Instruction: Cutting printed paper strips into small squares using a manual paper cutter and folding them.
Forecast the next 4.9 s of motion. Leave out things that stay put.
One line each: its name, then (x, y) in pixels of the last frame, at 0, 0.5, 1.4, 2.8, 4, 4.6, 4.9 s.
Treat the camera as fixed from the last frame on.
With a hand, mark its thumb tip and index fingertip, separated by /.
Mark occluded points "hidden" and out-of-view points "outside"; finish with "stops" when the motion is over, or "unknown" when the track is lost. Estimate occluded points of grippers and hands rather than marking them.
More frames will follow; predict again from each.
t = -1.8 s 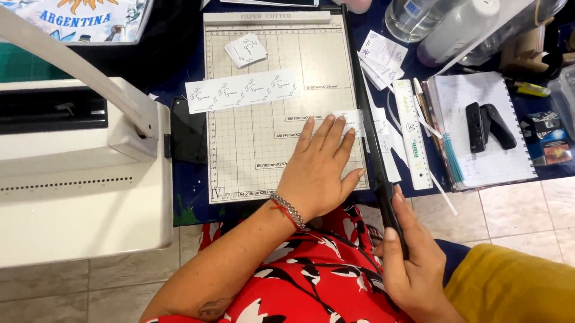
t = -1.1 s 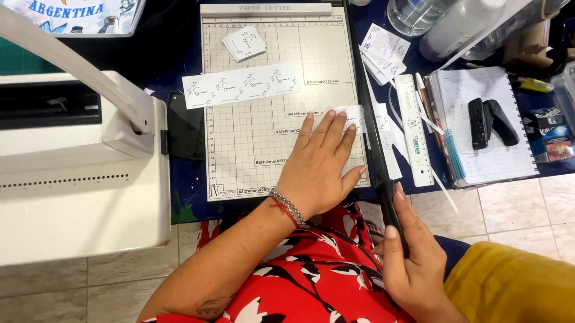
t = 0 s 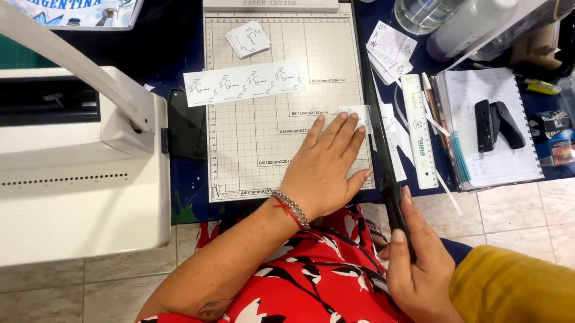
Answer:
black paper cutter blade arm: (385, 161) (385, 161) (391, 168) (417, 165) (399, 163) (392, 158) (388, 157)
small printed paper square: (356, 119) (356, 118) (349, 126) (342, 163) (352, 130) (365, 128) (364, 126)
left hand: (370, 171)/(363, 128) (371, 170)/(363, 127) (372, 172)/(358, 134) (333, 172)/(337, 152) (346, 147)/(360, 141) (360, 155)/(368, 133) (364, 155)/(368, 130)
right hand: (400, 234)/(404, 201) (399, 233)/(405, 201) (404, 237)/(414, 201) (427, 241)/(438, 196) (403, 241)/(414, 194) (398, 236)/(410, 195) (395, 235)/(407, 194)

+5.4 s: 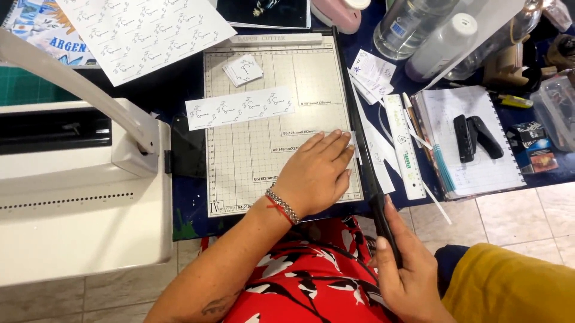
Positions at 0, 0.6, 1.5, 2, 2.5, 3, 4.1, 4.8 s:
black paper cutter blade arm: (369, 170) (366, 168) (367, 177) (392, 159) stops
small printed paper square: (349, 144) (349, 144) (350, 143) (351, 144) (353, 144) (356, 131) (334, 93) (326, 80)
small printed paper square: hidden hidden hidden hidden (373, 142) (393, 132) (378, 134) (324, 173)
left hand: (350, 171)/(353, 149) (350, 171)/(353, 148) (353, 172)/(354, 148) (350, 182)/(350, 156) (349, 156)/(345, 131) (349, 136)/(361, 107) (332, 99)/(327, 89) (292, 86)/(313, 72)
right hand: (381, 243)/(389, 205) (382, 242)/(389, 206) (374, 239)/(382, 209) (386, 162)/(386, 145) (372, 159)/(371, 134) (403, 140)/(395, 124) (380, 138)/(374, 128) (334, 175)/(324, 155)

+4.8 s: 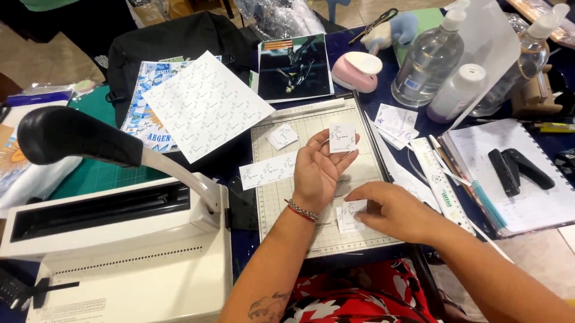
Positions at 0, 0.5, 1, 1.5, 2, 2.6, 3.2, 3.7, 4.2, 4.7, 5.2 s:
black paper cutter blade arm: (389, 182) (389, 182) (397, 200) (405, 191) (401, 186) (420, 185) (421, 178) (408, 183) (406, 182) stops
small printed paper square: (342, 137) (339, 150) (364, 168) (363, 175) (360, 174) (368, 172) (375, 170) stops
left hand: (315, 146)/(331, 133) (349, 152)/(332, 128) (358, 164)/(366, 160) (372, 187)/(355, 189) (405, 155)/(416, 160) (369, 189)/(378, 178) (374, 183)/(377, 176) stops
right hand: (360, 218)/(350, 199) (376, 195)/(372, 180) (422, 289)/(420, 232) (455, 261)/(469, 206) (464, 244)/(482, 190) (445, 250)/(467, 204) (416, 286)/(443, 251) (425, 272)/(430, 239) stops

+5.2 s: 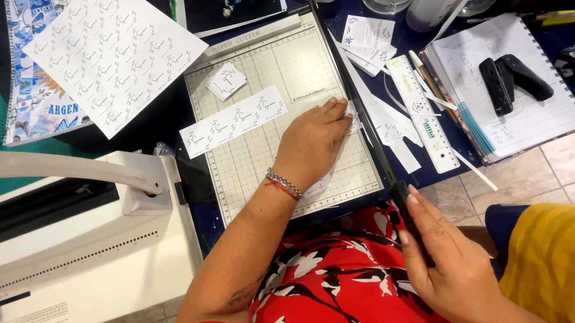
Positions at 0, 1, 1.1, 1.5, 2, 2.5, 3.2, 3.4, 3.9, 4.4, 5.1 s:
small printed paper square: (349, 117) (350, 116) (351, 116) (351, 115) (352, 116) (339, 121) (340, 143) (343, 141) (345, 148) (328, 134) (328, 141)
left hand: (346, 128)/(352, 119) (346, 134)/(352, 118) (346, 136)/(351, 117) (346, 135)/(352, 116) (347, 132)/(352, 118) (342, 133)/(346, 100) (294, 141)/(293, 108) (300, 147)/(297, 116) (306, 158)/(300, 128) (323, 143)/(309, 119) (312, 142)/(315, 121)
right hand: (405, 232)/(410, 199) (405, 231)/(410, 198) (405, 231)/(410, 198) (406, 229)/(410, 198) (395, 236)/(404, 193) (368, 155)/(375, 124) (346, 159)/(339, 134) (352, 156)/(340, 127) (352, 156)/(337, 130) (331, 145)/(336, 115) (338, 160)/(344, 129)

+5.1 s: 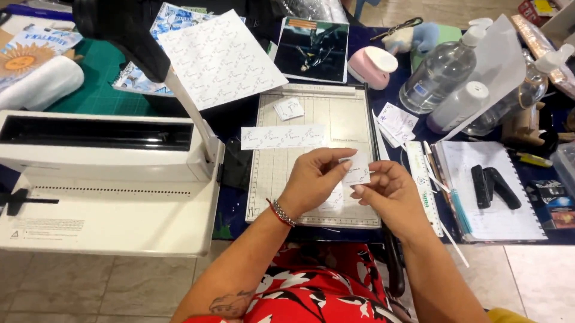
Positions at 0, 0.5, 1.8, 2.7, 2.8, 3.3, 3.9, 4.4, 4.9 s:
small printed paper square: (356, 170) (356, 172) (331, 193) (324, 198) (329, 195) (363, 166) (374, 157) (360, 148) (360, 149)
small printed paper square: hidden hidden hidden (397, 180) (397, 180) (397, 178) (382, 156) hidden hidden
left hand: (346, 165)/(354, 152) (344, 178)/(343, 142) (325, 187)/(330, 178) (314, 201)/(333, 196) (319, 203)/(335, 191) (358, 168)/(370, 142) (368, 148)/(374, 137) (352, 150)/(354, 133) (354, 151)/(355, 133)
right hand: (356, 190)/(367, 170) (358, 190)/(371, 171) (357, 194)/(357, 173) (385, 192)/(392, 175) (385, 193)/(394, 176) (390, 193)/(400, 174) (379, 158)/(391, 147) (404, 191)/(408, 175) (401, 195)/(407, 172)

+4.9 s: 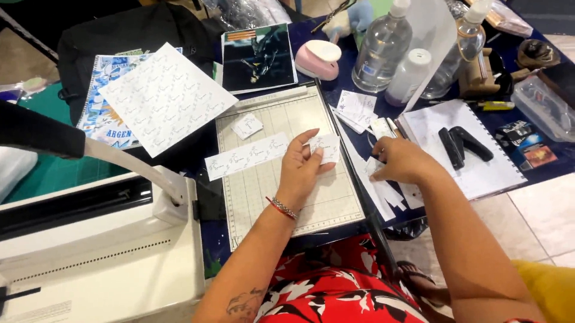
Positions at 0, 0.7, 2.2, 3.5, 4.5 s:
small printed paper square: (324, 149) (323, 148) (316, 164) (312, 161) (235, 114)
left hand: (318, 152)/(315, 134) (316, 151)/(315, 132) (312, 173)/(316, 160) (303, 167)/(306, 158) (278, 197)/(274, 180)
right hand: (377, 181)/(377, 156) (380, 157)/(376, 147) (326, 166)/(318, 153) (318, 163)/(311, 155) (241, 121)/(235, 112)

